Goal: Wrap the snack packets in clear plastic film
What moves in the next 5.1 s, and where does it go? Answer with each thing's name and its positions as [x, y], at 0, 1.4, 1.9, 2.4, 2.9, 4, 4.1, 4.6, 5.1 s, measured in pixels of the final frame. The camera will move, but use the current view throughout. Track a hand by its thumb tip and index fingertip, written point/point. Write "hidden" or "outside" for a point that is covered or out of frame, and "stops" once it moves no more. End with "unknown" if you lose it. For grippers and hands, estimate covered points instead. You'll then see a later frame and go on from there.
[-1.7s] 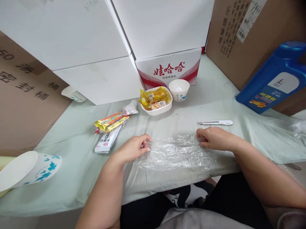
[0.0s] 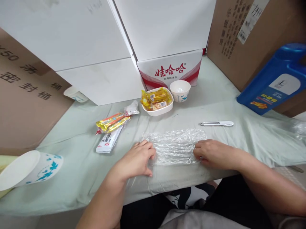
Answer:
clear plastic film: [175, 147] [176, 142] [188, 154] [178, 142] [176, 143] [177, 142] [178, 148] [178, 146] [182, 143]
left hand: [150, 173]/[150, 161] [153, 144]/[152, 135] [178, 179]/[188, 160] [179, 181]/[189, 156] [168, 148]/[173, 148] [171, 146]/[174, 138] [174, 151]/[177, 141] [167, 147]/[176, 131] [175, 153]/[179, 152]
right hand: [203, 159]/[200, 161] [194, 135]/[193, 131] [202, 168]/[193, 168] [184, 129]/[176, 132] [179, 138]/[174, 127] [181, 157]/[183, 159] [181, 164]/[183, 166] [178, 137]/[179, 137] [185, 131]/[183, 129]

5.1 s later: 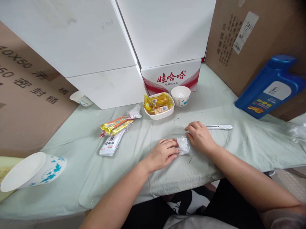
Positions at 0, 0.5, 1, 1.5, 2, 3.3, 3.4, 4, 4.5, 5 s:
clear plastic film: [183, 146] [178, 116] hidden hidden hidden hidden hidden hidden hidden hidden
clear plastic film: [135, 112] [135, 112] [135, 112] [133, 116] [173, 134] [174, 143] [174, 141] [170, 134] [170, 135] [169, 137]
red and white snack packet: [133, 115] [133, 115] [133, 115] [132, 118] [172, 137] [174, 145] [174, 144] [171, 137] [170, 137] [172, 138]
left hand: [177, 155]/[180, 154] [168, 148]/[171, 145] [170, 151]/[172, 145] [167, 147]/[169, 149] [167, 147]/[171, 136] [174, 150]/[173, 140] [175, 152]/[172, 138] [153, 131]/[147, 134] [152, 140]/[158, 127] [148, 129]/[149, 129]
right hand: [186, 134]/[184, 132] [183, 117]/[178, 119] [166, 86]/[169, 85] [138, 121]/[130, 117] [195, 132]/[186, 130] [182, 139]/[179, 140] [185, 136]/[184, 136] [194, 131]/[190, 134] [189, 131]/[184, 129] [192, 124]/[189, 125]

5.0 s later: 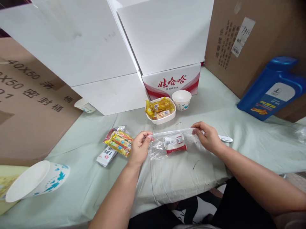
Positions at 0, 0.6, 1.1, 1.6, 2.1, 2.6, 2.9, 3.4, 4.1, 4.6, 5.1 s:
clear plastic film: [171, 142] [173, 136] [171, 136] [174, 152] [169, 164] [176, 167] [178, 164] [175, 158] [175, 158] [174, 154] [177, 150]
red and white snack packet: [175, 144] [176, 143] [172, 144] [178, 148] [176, 152] [176, 150] [176, 150] [159, 139] [162, 111] [159, 112] [159, 112]
left hand: [150, 135]/[152, 134] [140, 132]/[135, 129] [172, 155]/[175, 158] [160, 175]/[164, 181] [176, 163]/[180, 159] [180, 155]/[173, 139] [182, 159]/[178, 139] [163, 143]/[159, 130] [162, 119]/[164, 114] [160, 192]/[164, 190] [153, 179]/[157, 178]
right hand: [195, 129]/[192, 129] [205, 120]/[202, 119] [185, 146]/[175, 139] [193, 165]/[200, 157] [190, 170]/[187, 161] [209, 172]/[212, 174] [201, 164]/[200, 169] [187, 162]/[186, 135] [186, 160]/[185, 136] [185, 159]/[184, 137] [211, 194]/[199, 176]

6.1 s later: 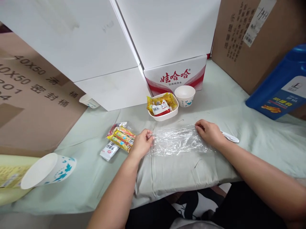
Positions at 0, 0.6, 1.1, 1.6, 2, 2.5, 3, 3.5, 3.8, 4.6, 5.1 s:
clear plastic film: [178, 141] [181, 142] [180, 143] [178, 144] [177, 139] [177, 140] [177, 139] [181, 142] [186, 156] [187, 142] [188, 142]
left hand: [153, 137]/[152, 134] [177, 156]/[178, 141] [173, 155]/[172, 135] [164, 167]/[161, 159] [153, 149]/[153, 151] [152, 138]/[152, 139] [151, 138]/[151, 137] [168, 147]/[169, 139] [174, 156]/[181, 147] [186, 174]/[193, 157] [184, 172]/[191, 157]
right hand: [197, 127]/[195, 127] [199, 126]/[197, 124] [189, 159]/[185, 134] [202, 154]/[203, 156] [206, 161]/[199, 151] [202, 134]/[201, 135] [199, 133]/[202, 133] [199, 138]/[202, 140] [198, 162]/[193, 161] [193, 134]/[189, 134] [192, 133]/[188, 129]

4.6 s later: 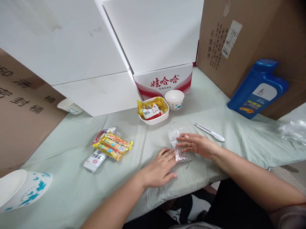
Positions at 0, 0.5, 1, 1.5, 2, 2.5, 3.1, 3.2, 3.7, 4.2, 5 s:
clear plastic film: [179, 144] [179, 144] [176, 145] [175, 147] [173, 151] [168, 150] [171, 131] [173, 104] hidden hidden hidden
bunch of yellow snack sticks: [113, 146] [113, 146] [113, 146] [113, 146] [113, 146] [113, 146] [113, 146] [113, 146] [113, 146] [126, 134] [173, 141]
clear plastic film: [113, 146] [113, 146] [113, 146] [113, 146] [113, 146] [113, 146] [113, 146] [113, 146] [113, 146] [126, 134] [173, 138]
left hand: [178, 176]/[185, 159] [177, 175]/[183, 158] [175, 170]/[181, 158] [169, 156]/[171, 156] [168, 150]/[165, 151] [163, 148]/[164, 145] [160, 148]/[162, 145] [161, 149]/[162, 145] [164, 152]/[163, 145] [162, 156]/[165, 145] [166, 151]/[171, 143]
right hand: [183, 135]/[180, 136] [183, 135]/[179, 131] [178, 170]/[170, 146] [178, 162]/[169, 151] [178, 149]/[175, 143] [174, 160]/[166, 152] [178, 133]/[173, 133] [179, 106]/[174, 106] [137, 112]/[139, 108] [135, 141]/[133, 131] [202, 130]/[200, 127]

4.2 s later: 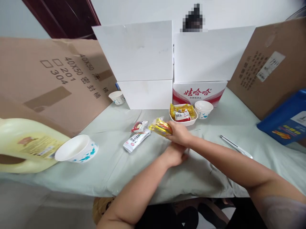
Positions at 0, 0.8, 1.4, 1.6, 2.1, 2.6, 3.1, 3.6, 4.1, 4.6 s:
bunch of yellow snack sticks: [162, 128] [200, 145] [200, 149] [200, 149] [200, 147] [201, 146] [201, 146] [196, 143] [200, 104] [189, 108]
clear plastic film: [162, 128] [201, 142] [197, 147] [197, 146] [199, 145] [197, 145] [198, 163] [195, 167] [197, 164] [197, 164]
left hand: [187, 156]/[190, 146] [192, 151]/[199, 146] [178, 139]/[177, 131] [171, 135]/[171, 131] [184, 148]/[185, 137] [179, 141]/[180, 142] [192, 155]/[193, 158] [189, 170]/[187, 139] [188, 171]/[188, 145] [188, 171]/[188, 146]
right hand: [167, 136]/[166, 127] [228, 143]/[225, 139] [228, 141]/[222, 138] [216, 142]/[214, 136] [227, 138]/[224, 138] [222, 139]/[218, 139] [219, 154]/[215, 153] [198, 150]/[193, 137] [193, 103]/[197, 97] [184, 109]/[188, 104]

